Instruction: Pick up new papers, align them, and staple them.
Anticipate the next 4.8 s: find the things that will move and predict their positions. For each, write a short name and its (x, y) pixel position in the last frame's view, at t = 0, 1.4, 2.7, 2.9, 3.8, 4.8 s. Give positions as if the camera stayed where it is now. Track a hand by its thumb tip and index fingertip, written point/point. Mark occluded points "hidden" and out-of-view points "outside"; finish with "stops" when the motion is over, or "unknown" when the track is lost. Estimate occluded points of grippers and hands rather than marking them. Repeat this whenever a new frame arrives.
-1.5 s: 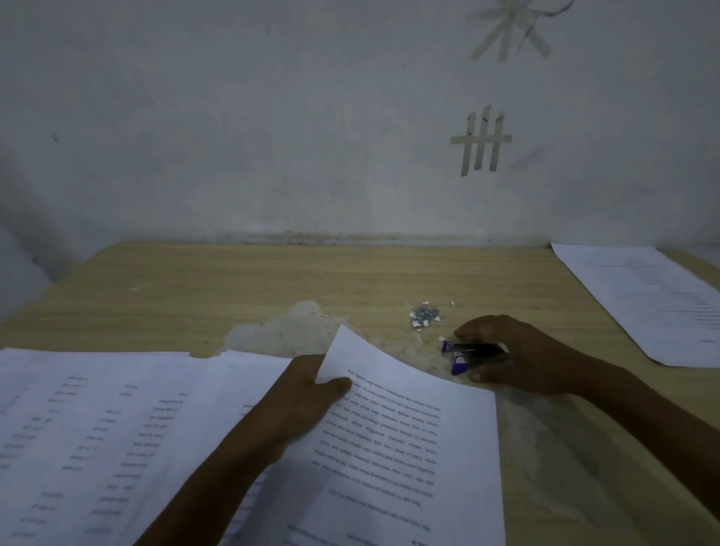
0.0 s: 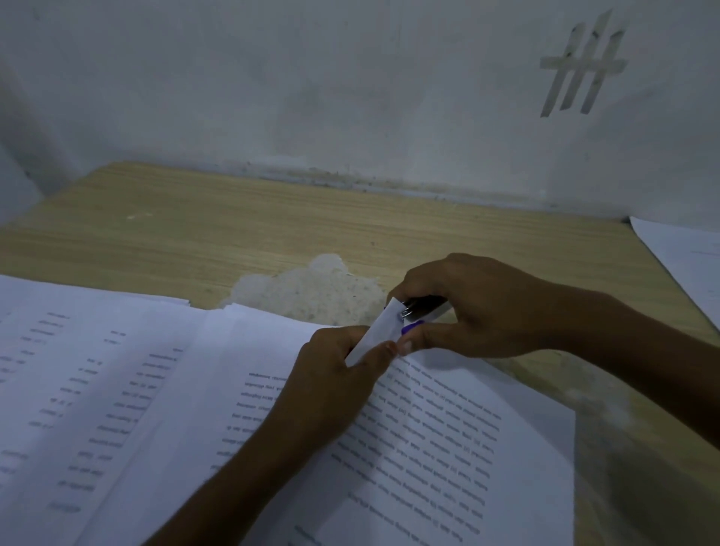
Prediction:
purple and silver stapler: (421, 314) (420, 320) (421, 320) (423, 320) (427, 326) (575, 346)
set of printed sheets with several paragraphs: (416, 478) (416, 487) (417, 494) (417, 495) (422, 504) (432, 500)
left hand: (389, 330)/(390, 344) (396, 334)/(407, 356) (394, 335)/(403, 361) (396, 337)/(403, 363) (393, 336)/(399, 368) (370, 325)/(371, 317)
right hand: (388, 339)/(379, 316) (378, 339)/(378, 333) (382, 346)/(373, 324) (384, 344)/(374, 330) (388, 361)/(378, 326) (531, 366)/(529, 332)

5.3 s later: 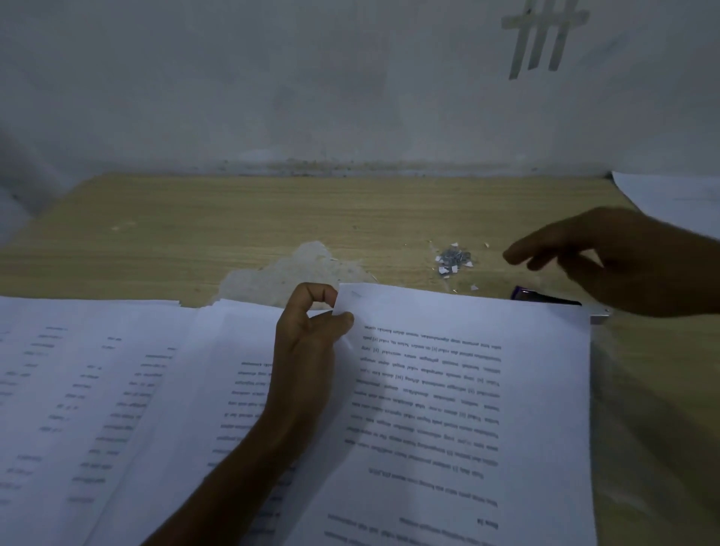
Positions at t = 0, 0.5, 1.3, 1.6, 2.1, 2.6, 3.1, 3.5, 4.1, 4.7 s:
set of printed sheets with several paragraphs: (433, 462) (443, 463) (443, 457) (445, 458) (448, 447) (447, 450) (446, 454) (442, 457) (444, 450) (447, 436)
left hand: (348, 311)/(352, 305) (367, 313)/(366, 314) (373, 347)/(376, 334) (374, 341)/(375, 334) (369, 315)/(379, 303) (364, 308)/(379, 302) (370, 307)/(382, 297) (374, 309)/(385, 303) (366, 309)/(378, 302) (370, 313)/(377, 304)
right hand: (556, 261)/(506, 260) (417, 316)/(410, 300) (435, 321)/(442, 335) (431, 319)/(434, 327) (411, 305)/(406, 295) (400, 302)/(390, 291) (374, 297)/(374, 295) (370, 295)/(378, 297) (463, 246)/(467, 250) (470, 250)/(475, 248)

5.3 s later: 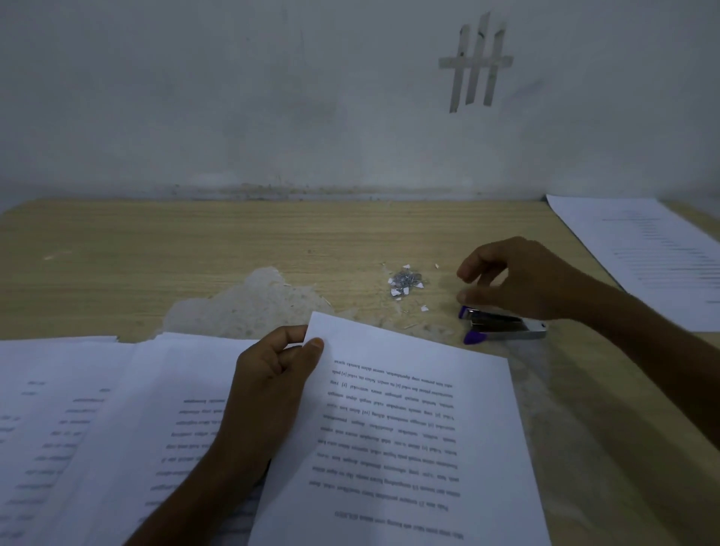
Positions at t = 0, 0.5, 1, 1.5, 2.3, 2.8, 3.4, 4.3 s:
purple and silver stapler: (502, 326) (488, 316) (383, 293) (342, 314) (321, 323) (320, 325) (314, 329) (433, 285)
set of printed sheets with several paragraphs: (399, 467) (403, 474) (393, 471) (385, 479) stops
right hand: (455, 298)/(458, 280) (471, 336)/(466, 306) (373, 323)/(352, 277) (333, 346)/(314, 300) (314, 352)/(314, 322) (313, 352)/(317, 326) (311, 345)/(328, 336) (414, 301)/(415, 277)

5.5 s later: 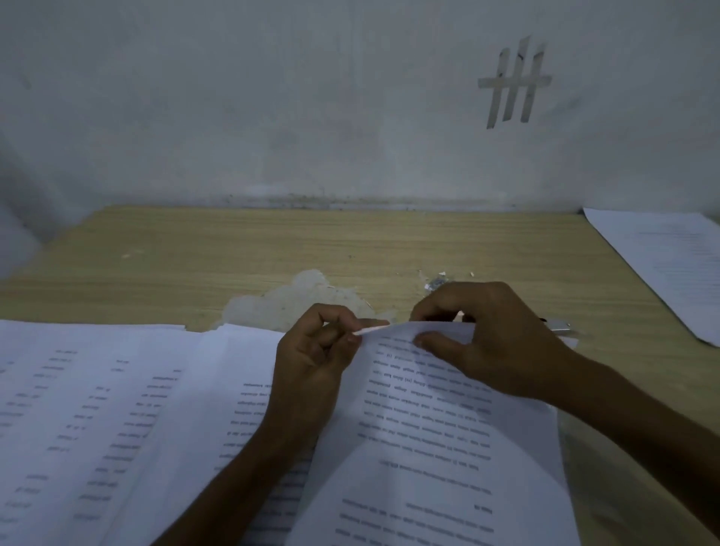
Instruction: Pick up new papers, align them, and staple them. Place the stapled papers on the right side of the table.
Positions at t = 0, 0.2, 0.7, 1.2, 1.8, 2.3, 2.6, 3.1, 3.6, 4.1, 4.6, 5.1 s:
set of printed sheets with several paragraphs: (430, 464) (440, 465) (441, 459) (441, 433) (436, 387) (465, 372) (554, 342) outside outside (709, 276) (718, 271) (683, 265)
left hand: (359, 331)/(360, 331) (363, 344)/(365, 344) (359, 346)/(360, 341) (371, 339)/(378, 319) (354, 333)/(363, 310) (399, 360)/(400, 311) (480, 314)/(492, 277) (646, 275)/(654, 263) (642, 273)/(651, 269) (653, 265)/(640, 240) (652, 250)/(633, 221) (429, 254)/(438, 238)
right hand: (417, 335)/(408, 326) (423, 340)/(419, 334) (420, 336)/(418, 335) (418, 299)/(429, 241) (504, 339)/(485, 343) (528, 322)/(520, 310) (616, 282)/(623, 266) outside outside outside outside (528, 273)/(533, 249)

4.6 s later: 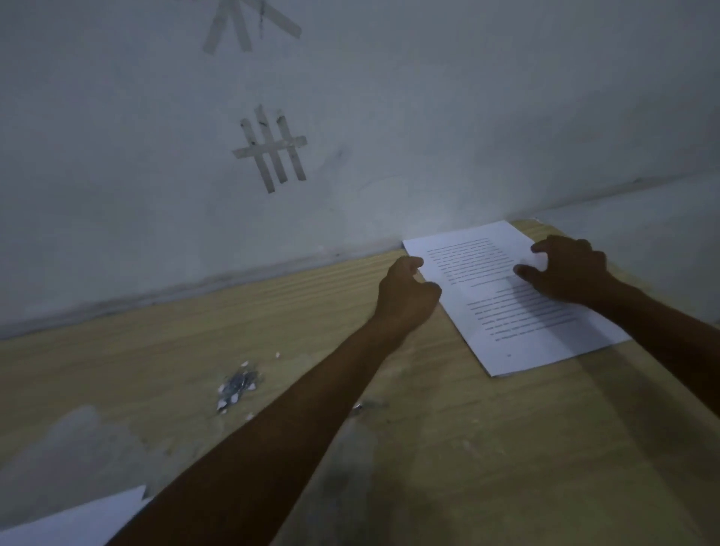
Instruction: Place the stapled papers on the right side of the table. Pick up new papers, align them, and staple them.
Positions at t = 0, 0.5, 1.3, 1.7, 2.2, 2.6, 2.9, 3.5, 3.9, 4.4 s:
set of printed sheets with several paragraphs: (501, 289) (472, 280) stops
set of printed sheets with dense text: (79, 524) (79, 524) outside outside outside outside outside outside outside outside
left hand: (433, 287)/(419, 258) (154, 378)/(165, 354) outside outside outside outside outside outside outside outside
right hand: (512, 267)/(534, 246) (276, 368)/(295, 329) outside/(150, 502) (143, 511)/(138, 505) (129, 430)/(134, 420) outside/(77, 442) outside/(41, 452) (129, 502)/(147, 442) (144, 502)/(142, 467) (178, 520)/(184, 478)

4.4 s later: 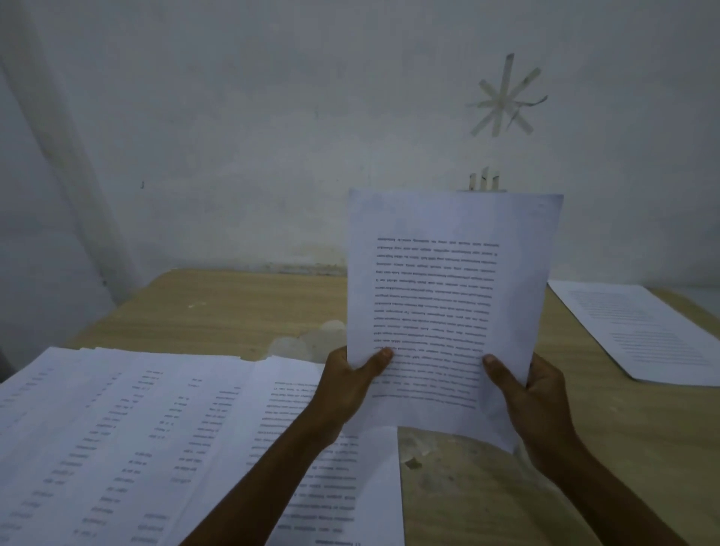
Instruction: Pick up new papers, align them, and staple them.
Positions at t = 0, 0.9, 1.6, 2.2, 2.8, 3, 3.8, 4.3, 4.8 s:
purple and silver stapler: (500, 362) (500, 362) (492, 351) (405, 321) (390, 329) stops
set of printed sheets with dense text: (436, 319) (410, 452) (396, 434) stops
left hand: (392, 349)/(391, 340) (362, 376)/(370, 371) (364, 361)/(375, 359) (377, 346)/(384, 358) (380, 344)/(385, 360) (381, 344)/(382, 362) (378, 341)/(379, 370) stops
right hand: (487, 356)/(491, 338) (471, 447)/(466, 454) (480, 365)/(477, 349) (389, 335)/(381, 319) (374, 343)/(372, 336) (374, 343)/(373, 340) stops

